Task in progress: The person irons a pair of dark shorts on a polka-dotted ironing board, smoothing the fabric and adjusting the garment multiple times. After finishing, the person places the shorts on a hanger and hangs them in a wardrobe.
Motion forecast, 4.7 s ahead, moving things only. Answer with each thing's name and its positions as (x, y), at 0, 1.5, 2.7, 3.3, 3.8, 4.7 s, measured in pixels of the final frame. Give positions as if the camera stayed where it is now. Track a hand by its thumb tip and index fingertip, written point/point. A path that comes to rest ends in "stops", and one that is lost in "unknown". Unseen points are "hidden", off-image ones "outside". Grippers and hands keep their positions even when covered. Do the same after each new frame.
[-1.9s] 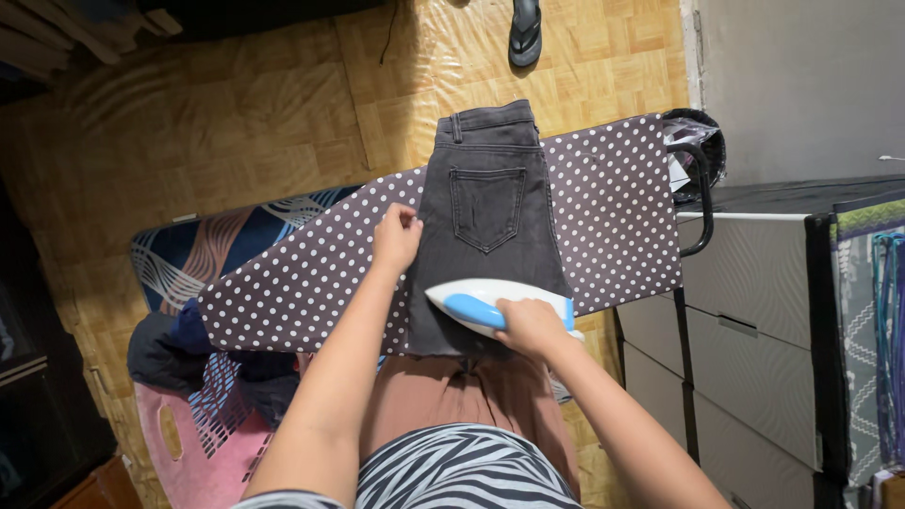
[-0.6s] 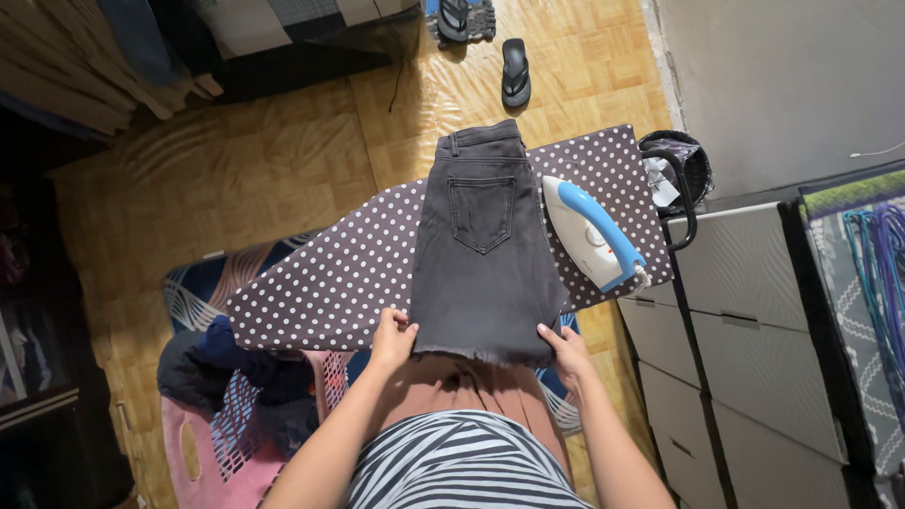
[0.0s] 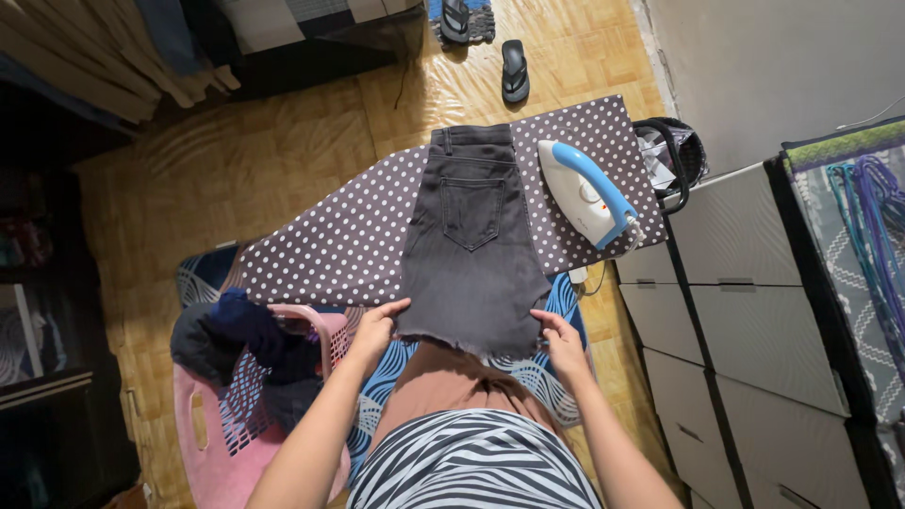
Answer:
dark denim shorts: (472, 243) (471, 220) (485, 242) (495, 220) (495, 207) (484, 148)
left hand: (395, 325)/(410, 302) (415, 261)/(407, 246) (415, 247)/(408, 237) (442, 172)/(425, 178) (442, 173)/(426, 182) (482, 151)/(483, 129)
right hand: (542, 330)/(534, 311) (531, 265)/(547, 273) (567, 266)/(569, 254) (574, 209)/(587, 224) (560, 215)/(584, 220) (538, 187)/(538, 194)

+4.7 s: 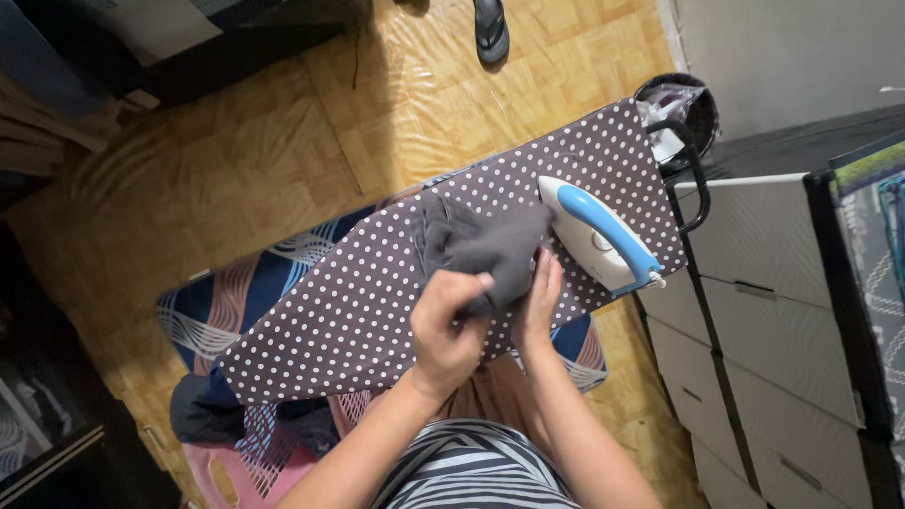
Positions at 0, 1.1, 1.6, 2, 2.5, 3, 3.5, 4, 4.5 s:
dark denim shorts: (482, 252) (485, 283) (625, 253) (684, 221) (518, 252) (524, 246) stops
blue and white iron: (600, 238) (588, 229) (662, 280) (731, 296) (608, 266) (548, 224) (553, 237) (572, 212) (581, 243)
left hand: (486, 302)/(485, 283) (426, 273)/(417, 263) (648, 224)/(645, 234) (605, 253)/(600, 258) (449, 322)/(399, 301) (473, 312)/(472, 265) (534, 296)/(492, 223) (527, 296)/(483, 215) (524, 295)/(481, 214)
right hand: (545, 257)/(543, 246) (596, 242)/(615, 214) (681, 268)/(683, 275) (759, 289)/(755, 296) (619, 267)/(628, 262) (549, 219)/(570, 210) (557, 238)/(579, 217) (574, 209)/(595, 209) (585, 248)/(606, 244)

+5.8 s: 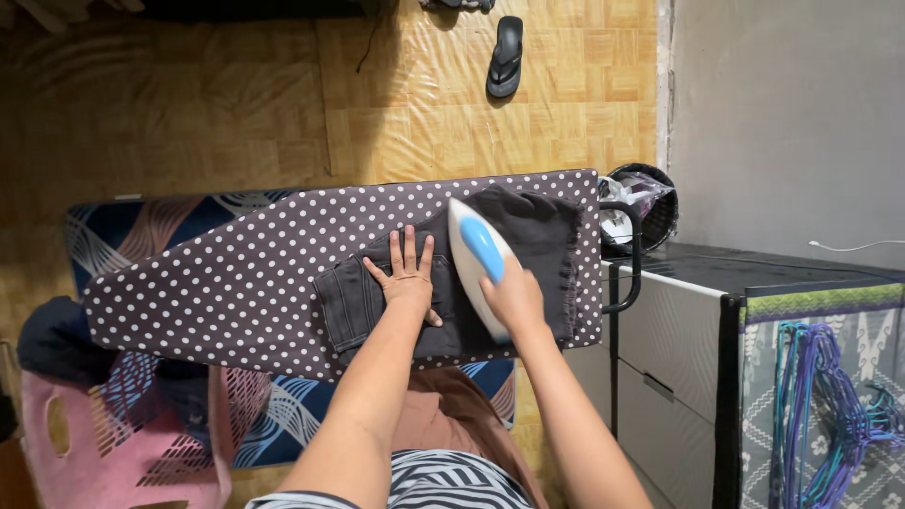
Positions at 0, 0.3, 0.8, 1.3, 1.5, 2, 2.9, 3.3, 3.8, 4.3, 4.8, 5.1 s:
dark denim shorts: (447, 280) (447, 280) (447, 280) (447, 280) (447, 280) (447, 280) (447, 280) (447, 280) (447, 280) (455, 283) (366, 292) (367, 300)
blue and white iron: (482, 266) (497, 309) (490, 284) (548, 270) (517, 293) (528, 306) (463, 267) (518, 289) (594, 308) (558, 343) (555, 310) (524, 281)
left hand: (438, 329)/(427, 235) (440, 328)/(428, 235) (439, 330)/(428, 237) (441, 328)/(430, 235) (439, 328)/(428, 236) (428, 325)/(414, 250) (374, 337)/(363, 264) (373, 336)/(364, 261) (383, 335)/(403, 288) (394, 343)/(416, 302) (298, 326)/(301, 311) (289, 347)/(302, 315)
right hand: (484, 278)/(504, 263) (493, 310)/(509, 319) (489, 276)/(493, 296) (567, 251)/(558, 274) (531, 278)/(523, 298) (545, 298)/(539, 314) (470, 272)/(487, 263) (528, 300)/(547, 295) (600, 315)/(613, 313) (562, 341)/(571, 341) (549, 310)/(564, 302) (526, 280)/(541, 271)

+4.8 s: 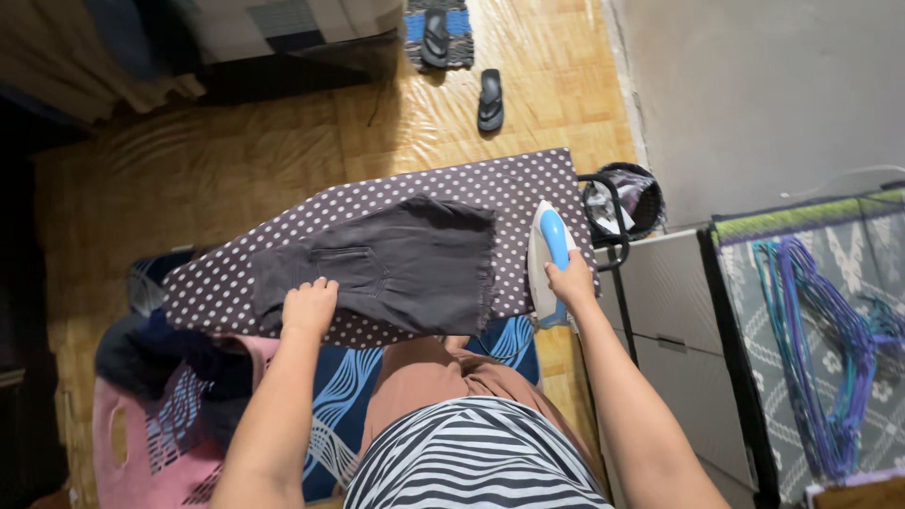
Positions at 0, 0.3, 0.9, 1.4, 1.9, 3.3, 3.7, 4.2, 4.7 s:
dark denim shorts: (387, 269) (389, 272) (364, 270) (376, 248) (391, 257) (391, 251) (391, 251) (391, 251) (378, 247)
blue and white iron: (553, 263) (523, 246) (521, 236) (521, 236) (521, 236) (531, 241) (500, 236) (436, 250) (437, 250)
left hand: (331, 299)/(334, 287) (325, 315)/(335, 288) (329, 205)/(323, 195) (277, 166)/(272, 161) (311, 278)/(273, 268) (328, 307)/(332, 270) (333, 299)/(343, 278) (332, 300)/(345, 281) (316, 278)/(294, 265)
right hand: (548, 265)/(561, 259) (525, 245)/(538, 238) (371, 245)/(391, 182) (478, 169)/(483, 160) (468, 302)/(510, 280) (538, 245)/(571, 230) (510, 244)/(517, 241) (449, 254)/(464, 244) (452, 258)/(460, 250)

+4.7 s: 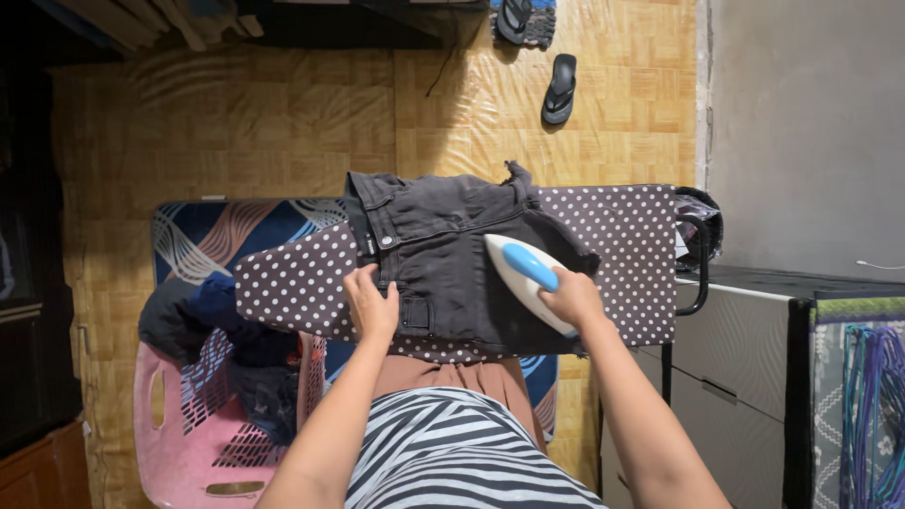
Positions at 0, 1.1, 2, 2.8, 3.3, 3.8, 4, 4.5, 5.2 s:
dark denim shorts: (461, 263) (462, 269) (464, 268) (487, 258) (456, 330) (464, 300) (469, 303) (466, 282) (465, 281)
blue and white iron: (532, 283) (542, 285) (611, 310) (626, 292) stops
left hand: (392, 285)/(372, 269) (384, 281)/(364, 274) (384, 279)/(367, 272) (448, 238)/(452, 215) (369, 320)/(359, 304) (379, 297)/(343, 271) (396, 293)/(364, 279) (389, 262)/(380, 267) (456, 285)/(468, 252)
right hand: (543, 291)/(549, 282) (554, 291)/(556, 284) (622, 311)/(632, 319) (587, 245)/(586, 244) (516, 392)/(521, 381) (543, 317)/(550, 298) (558, 291)/(573, 261) (577, 233)/(587, 222) (550, 355)/(563, 335)

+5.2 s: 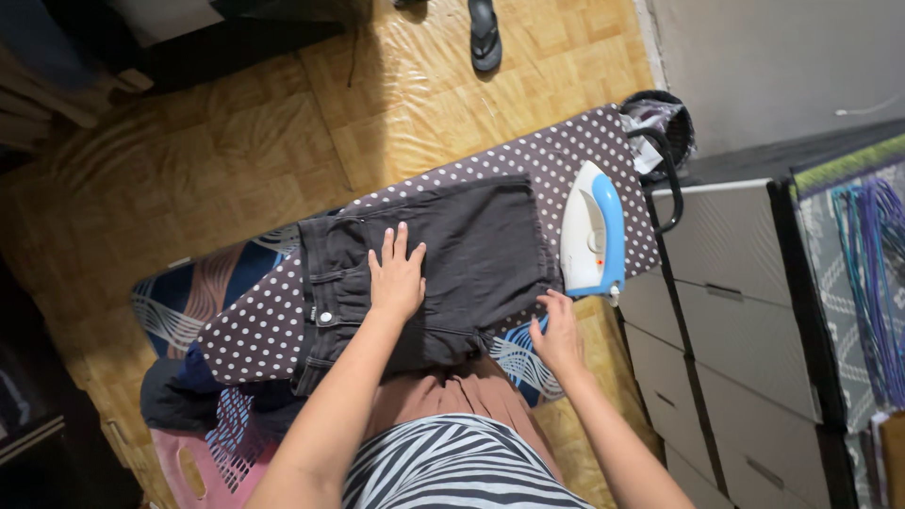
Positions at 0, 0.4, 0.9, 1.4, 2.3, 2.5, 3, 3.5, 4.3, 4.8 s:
blue and white iron: (594, 233) (594, 233) (594, 233) (594, 233) (594, 233) (593, 229) (502, 264) (476, 237) (479, 241) (501, 291)
left hand: (420, 283)/(421, 246) (436, 301)/(452, 268) (438, 298)/(455, 268) (514, 204)/(512, 170) (431, 238)/(438, 220) (410, 257)/(403, 220) (386, 228)/(377, 193) (413, 247)/(398, 209) (384, 237)/(392, 212) (372, 245)/(390, 212)
right hand: (536, 320)/(543, 297) (526, 299)/(544, 290) (542, 307)/(553, 297) (528, 312)/(546, 304) (599, 249)/(633, 236) (592, 225)/(619, 223) (503, 269)/(517, 255) (477, 233)/(499, 232) (487, 245)/(494, 228) (516, 312)/(511, 301)

